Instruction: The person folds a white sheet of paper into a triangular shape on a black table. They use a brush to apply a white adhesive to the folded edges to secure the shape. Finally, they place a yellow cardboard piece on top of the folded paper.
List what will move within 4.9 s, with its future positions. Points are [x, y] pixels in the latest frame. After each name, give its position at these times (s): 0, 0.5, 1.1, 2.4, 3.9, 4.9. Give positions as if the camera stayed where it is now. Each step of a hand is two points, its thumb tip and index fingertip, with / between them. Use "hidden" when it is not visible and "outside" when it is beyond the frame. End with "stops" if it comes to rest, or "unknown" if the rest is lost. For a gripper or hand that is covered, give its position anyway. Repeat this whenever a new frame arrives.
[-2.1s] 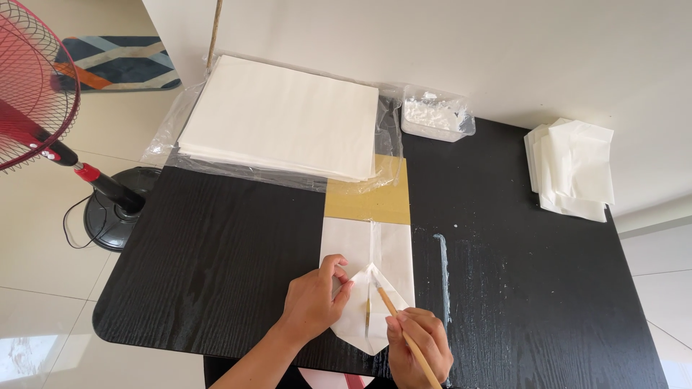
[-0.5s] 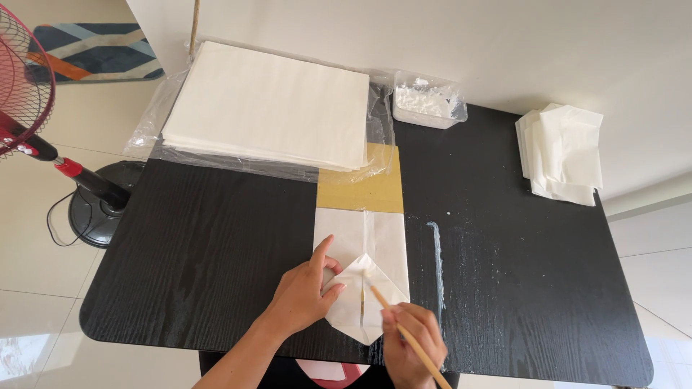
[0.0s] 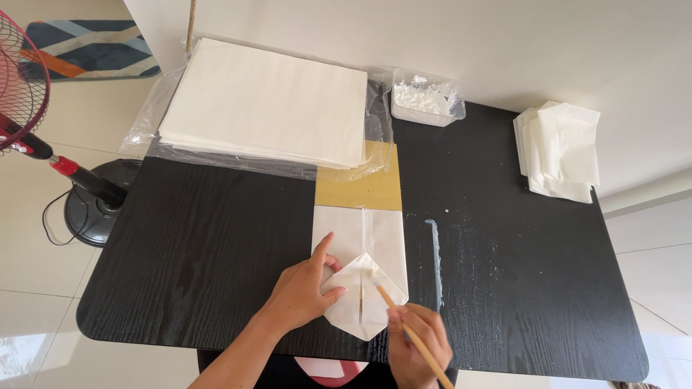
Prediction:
wooden glue brush: [414, 337] [411, 338] [393, 338] [486, 322] [421, 319] [415, 317]
left hand: [342, 290]/[331, 235] [342, 292]/[328, 232] [340, 293]/[328, 232] [344, 289]/[320, 222] stops
right hand: [388, 314]/[397, 311] [385, 315]/[394, 314] [362, 315]/[372, 313] [438, 295]/[440, 299] [395, 302]/[404, 299] [396, 300]/[401, 299]

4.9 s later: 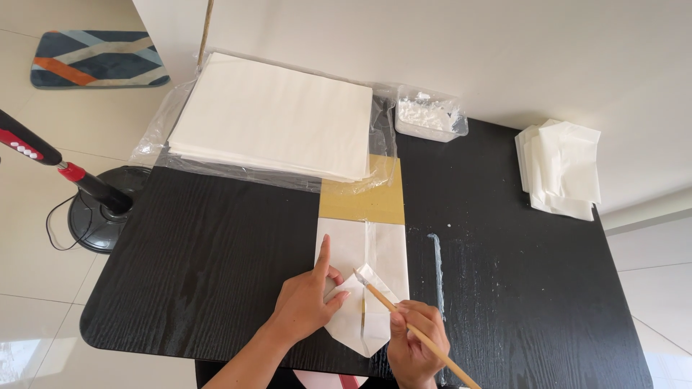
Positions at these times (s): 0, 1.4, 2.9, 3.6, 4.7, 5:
wooden glue brush: [417, 333] [532, 344] [493, 341] [511, 351] [388, 342] [428, 342]
left hand: [345, 294]/[328, 237] [352, 308]/[334, 239] stops
right hand: [399, 315]/[404, 314] [476, 308]/[479, 313] [447, 312]/[451, 313] [459, 309]/[459, 314] [366, 318]/[374, 318] [405, 318]/[413, 317]

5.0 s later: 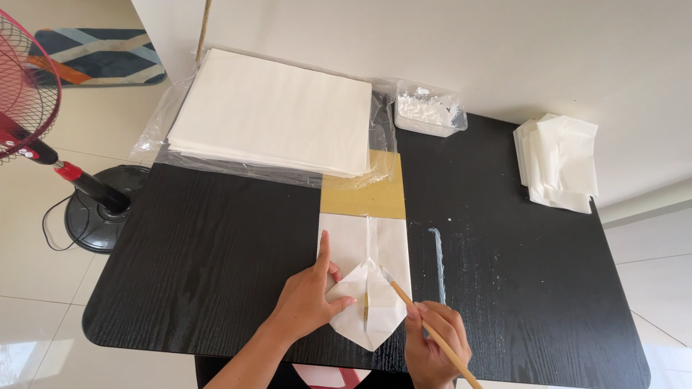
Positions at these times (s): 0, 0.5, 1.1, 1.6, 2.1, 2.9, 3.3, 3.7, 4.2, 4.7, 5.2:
wooden glue brush: [431, 332] [420, 324] [435, 327] [453, 326] [504, 335] [486, 136] [457, 135] [452, 136] stops
folded white paper bag: [364, 276] [365, 276] [365, 274] [366, 276] [368, 276] [366, 268] [364, 257] [366, 273] [364, 276] [363, 275] [364, 291]
left hand: [353, 302]/[327, 232] [353, 301]/[333, 237] [354, 300]/[338, 240] [355, 300]/[333, 233] [356, 299]/[339, 238] [358, 297]/[349, 283] [353, 290]/[349, 290] [352, 298]/[346, 280] [351, 297]/[350, 282] [339, 302]/[360, 290] [343, 334]/[364, 308]
right hand: [408, 310]/[416, 309] [395, 305]/[404, 305] [405, 309]/[411, 312] [405, 303]/[411, 305] [462, 306]/[463, 311] [460, 124]/[464, 124] [436, 125]/[444, 119] [429, 219]/[436, 204] [382, 303]/[375, 288] [388, 308]/[370, 294] [393, 327]/[366, 311]

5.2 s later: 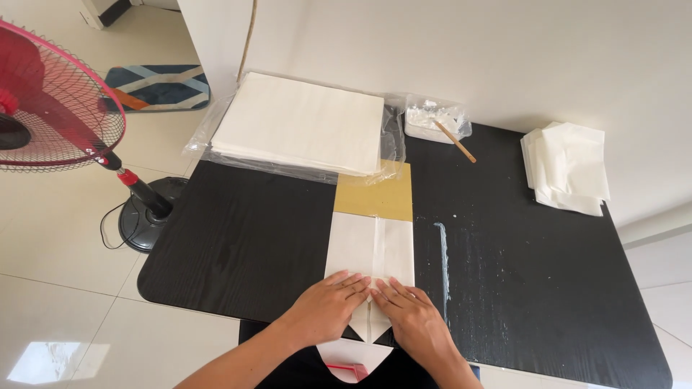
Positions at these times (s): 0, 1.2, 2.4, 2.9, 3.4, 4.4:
wooden glue brush: [453, 138] [453, 138] [480, 114] [484, 114] [522, 139] [486, 317]
folded white paper bag: [371, 271] [370, 267] [368, 254] hidden hidden [368, 265]
left hand: [351, 308]/[371, 287] [368, 301]/[369, 273] [363, 278]/[362, 265] unknown
right hand: [397, 305]/[372, 289] [373, 305]/[374, 286] [480, 110]/[475, 113] [488, 108]/[482, 115] [557, 129]/[532, 138] [465, 310]/[458, 308]

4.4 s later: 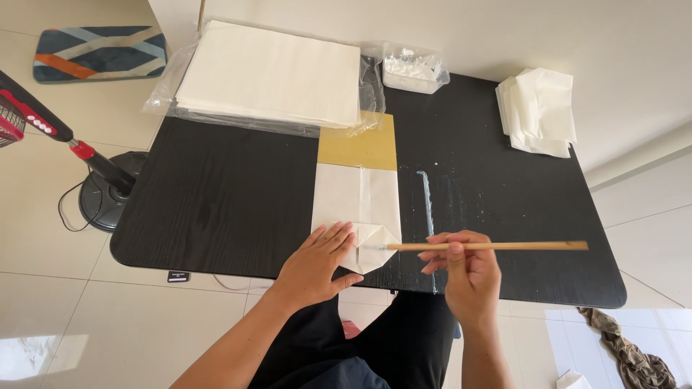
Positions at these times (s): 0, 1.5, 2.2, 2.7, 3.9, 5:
wooden glue brush: [476, 246] [448, 244] [451, 245] [465, 238] [436, 228] [433, 228]
left hand: [361, 279]/[355, 233] [363, 290]/[356, 233] [358, 289]/[356, 234] [364, 287]/[352, 229] [351, 282]/[340, 230] [350, 280]/[340, 229]
right hand: [456, 243]/[449, 242] [428, 255]/[421, 260] [436, 259]/[427, 263] [459, 241]/[450, 245] [429, 233]/[422, 238] [423, 233]/[416, 240]

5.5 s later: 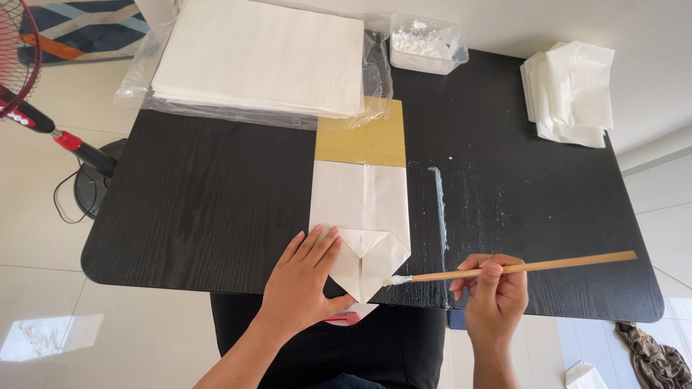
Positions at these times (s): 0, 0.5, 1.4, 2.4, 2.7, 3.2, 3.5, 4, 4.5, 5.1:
wooden glue brush: [509, 268] [465, 261] [483, 266] [466, 260] [483, 265] [489, 277] [482, 277] [490, 281] [473, 279] [481, 275]
left hand: [354, 296]/[339, 238] [361, 301]/[338, 240] [360, 303]/[339, 237] stops
right hand: [493, 262]/[482, 267] [451, 259]/[442, 263] [484, 264]/[462, 265] [441, 256]/[440, 253] [453, 262]/[452, 259] [456, 273]/[456, 269] [451, 272]/[449, 269] [461, 276]/[459, 273] [448, 274]/[447, 271] [450, 271]/[448, 267]

